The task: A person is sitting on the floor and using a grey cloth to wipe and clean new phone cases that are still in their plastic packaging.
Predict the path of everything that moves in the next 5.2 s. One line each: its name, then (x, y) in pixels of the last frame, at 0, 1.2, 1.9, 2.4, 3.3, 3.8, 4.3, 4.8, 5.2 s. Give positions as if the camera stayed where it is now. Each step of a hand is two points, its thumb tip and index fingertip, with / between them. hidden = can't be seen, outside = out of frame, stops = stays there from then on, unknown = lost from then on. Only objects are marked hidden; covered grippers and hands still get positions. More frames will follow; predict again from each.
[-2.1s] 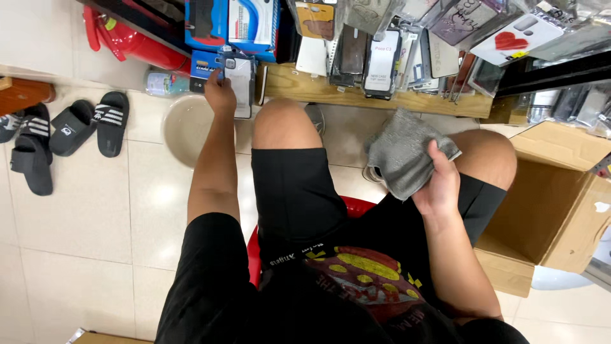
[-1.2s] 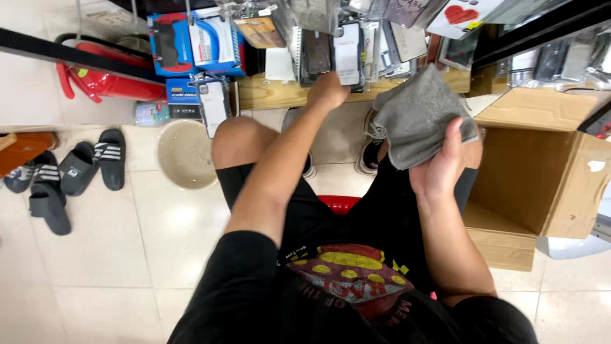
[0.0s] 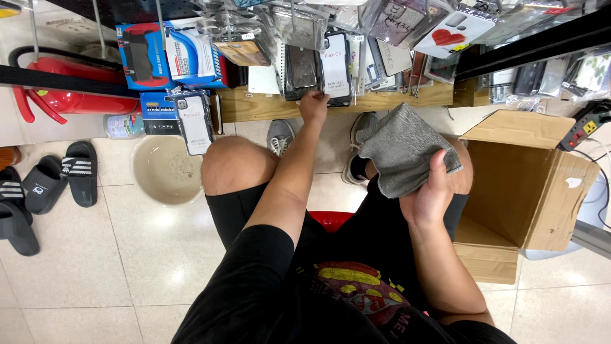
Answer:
grey cloth: (403, 150) (399, 146) (421, 140) (378, 211) (361, 242) (356, 310) (333, 306) (318, 302) (315, 299)
packaged white Poco C3 case: (334, 65) (334, 79) (352, 102) (340, 144) (297, 209) (334, 244) (324, 270) (315, 255) (304, 220)
left hand: (331, 97)/(322, 96) (329, 109)/(328, 102) (332, 158)/(329, 130) (330, 203)/(326, 179) (265, 227)/(290, 178) (309, 246)/(341, 216) (293, 265)/(337, 253) (251, 265)/(323, 265) (293, 264)/(292, 191)
right hand: (439, 152)/(440, 142) (438, 149)/(428, 134) (453, 148)/(440, 127) (383, 196)/(381, 181) (372, 233)/(368, 222) outside/(352, 303) outside/(289, 297) (287, 338)/(282, 304) (301, 319)/(286, 308)

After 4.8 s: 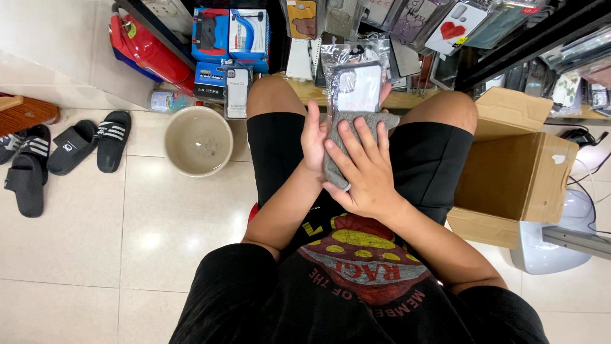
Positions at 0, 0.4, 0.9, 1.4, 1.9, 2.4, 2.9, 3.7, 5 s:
grey cloth: (355, 143) (348, 160) (375, 96) (446, 104) (377, 145) (409, 102) (397, 129) (409, 118) (422, 101)
packaged white Poco C3 case: (356, 105) (343, 100) (360, 137) (337, 102) (342, 105) (376, 108) (340, 81) (347, 92) (368, 119)
left hand: (311, 90)/(370, 79) (337, 113)/(341, 62) (328, 118)/(370, 107) (334, 109)/(341, 75) (343, 128)/(328, 93) (375, 132)/(381, 100) (327, 93)/(306, 67) (358, 109)/(345, 90) (373, 126)/(365, 100)
right hand: (321, 188)/(325, 142) (331, 188)/(323, 162) (343, 132)/(344, 92) (481, 107)/(481, 67) (391, 137)/(388, 110) (434, 91)/(434, 54) (434, 109)/(418, 102) (426, 105)/(432, 77) (448, 87)/(454, 62)

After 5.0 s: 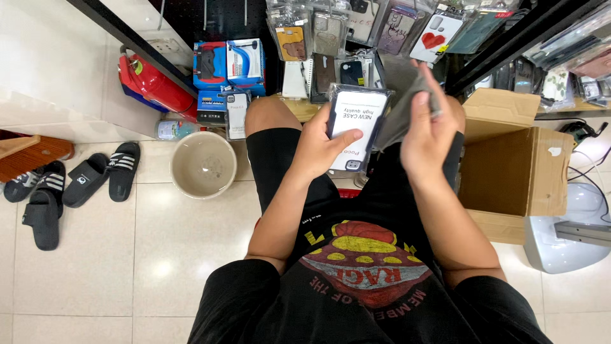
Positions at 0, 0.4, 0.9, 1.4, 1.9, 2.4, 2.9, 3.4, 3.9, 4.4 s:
grey cloth: (401, 107) (360, 132) (397, 109) (354, 130) (377, 154) (434, 97) (380, 132) (413, 79) (399, 111) (386, 133)
packaged white Poco C3 case: (355, 128) (332, 117) (335, 116) (327, 117) (331, 109) (346, 107) (350, 95) (373, 116) (335, 102) (335, 99)
left hand: (360, 134)/(351, 111) (342, 116)/(329, 99) (343, 113)/(328, 101) (332, 113)/(323, 101) (300, 103)/(302, 88) (316, 116)/(310, 104) (350, 128)/(340, 103) (372, 140)/(365, 118) (339, 127)/(331, 97) (345, 124)/(338, 104)
right hand: (422, 91)/(426, 69) (356, 140)/(364, 116) (410, 114)/(410, 90) (351, 138)/(352, 115) (373, 144)/(378, 125) (444, 89)/(448, 69) (390, 130)/(388, 108) (414, 84)/(426, 55) (440, 85)/(426, 62) (404, 112)/(394, 121)

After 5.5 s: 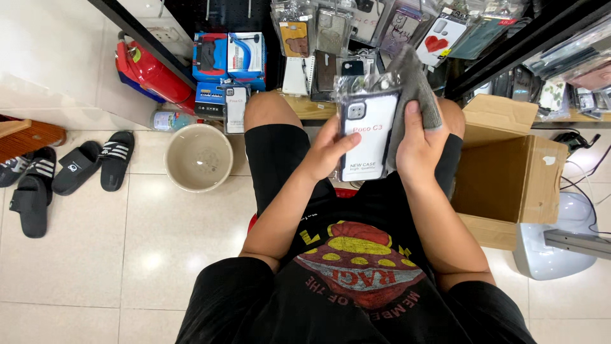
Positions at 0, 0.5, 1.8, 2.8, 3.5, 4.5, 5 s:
grey cloth: (414, 96) (360, 112) (385, 138) (350, 125) (421, 92) (387, 99) (404, 94)
packaged white Poco C3 case: (368, 134) (352, 150) (348, 139) (353, 113) (346, 122) (352, 158) (356, 138)
left hand: (361, 142)/(364, 109) (360, 137)/(362, 93) (346, 117)/(314, 78) (298, 127)/(328, 100) (322, 122)/(355, 95) (339, 136)/(343, 97) (348, 144)/(355, 100)
right hand: (410, 103)/(418, 81) (376, 131)/(375, 104) (398, 113)/(396, 119) (325, 176)/(318, 134) (447, 81)/(446, 78) (340, 132)/(348, 86) (433, 99)/(417, 73)

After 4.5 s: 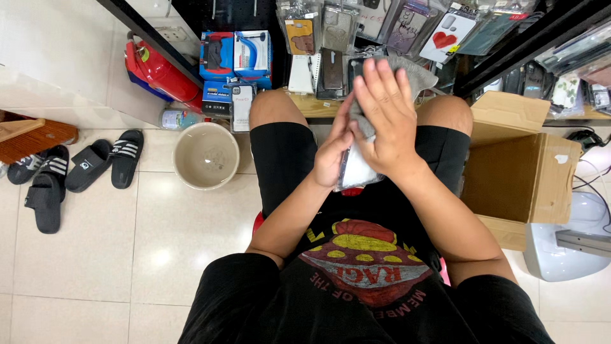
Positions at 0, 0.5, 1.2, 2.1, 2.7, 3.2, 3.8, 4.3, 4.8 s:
grey cloth: (391, 96) (409, 89) (407, 101) (391, 142) (337, 164) (360, 100) (394, 115) stops
packaged white Poco C3 case: (357, 155) (360, 135) (359, 134) (325, 113) (320, 118) (348, 157) (345, 108) (341, 105) (341, 97)
left hand: (343, 133)/(347, 94) (353, 141)/(360, 97) (349, 141)/(364, 101) (301, 102)/(299, 82) (287, 101)/(330, 88) (352, 105)/(371, 108) (342, 110)/(316, 75) (339, 110)/(327, 98) (334, 106)/(328, 91)
right hand: (344, 129)/(352, 83) (438, 94)/(422, 68) (427, 92)/(414, 75) (411, 129)/(401, 129) (327, 202)/(320, 172) (352, 127)/(354, 85) (417, 90)/(409, 97) (411, 90)/(406, 99) (407, 91)/(407, 103)

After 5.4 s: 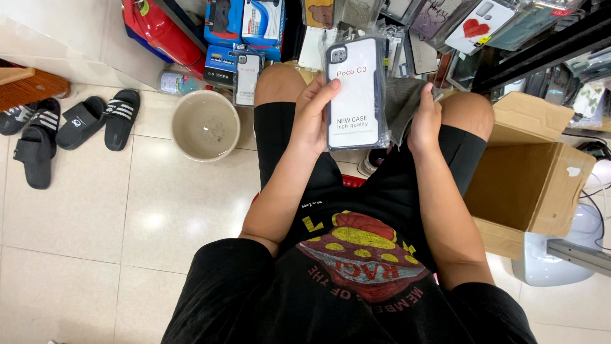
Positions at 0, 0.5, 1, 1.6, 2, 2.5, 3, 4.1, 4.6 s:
grey cloth: (403, 107) (410, 102) (404, 94) (418, 79) (451, 65) (443, 70) (435, 65) (420, 90) (407, 96)
packaged white Poco C3 case: (354, 93) (299, 55) (241, 78) (243, 67) stops
packaged black case with yellow sticker: (373, 60) (373, 60) (373, 60) (373, 60) (373, 60) (373, 60) (370, 52) (396, 52) (380, 74)
left hand: (339, 80)/(341, 77) (284, 58)/(283, 42) (232, 72)/(224, 64) (258, 78)/(229, 55) (329, 54)/(326, 49) (379, 89)/(376, 58) (377, 84)/(363, 55) (394, 108)/(380, 74) (379, 89)/(372, 67)
right hand: (428, 85)/(427, 96) (440, 86)/(416, 78) (434, 75)/(417, 76) (455, 63)/(432, 64) (494, 61)/(472, 48) (494, 63)/(467, 58) (484, 51)/(458, 49) (445, 60)/(430, 69) (396, 82)/(395, 86)

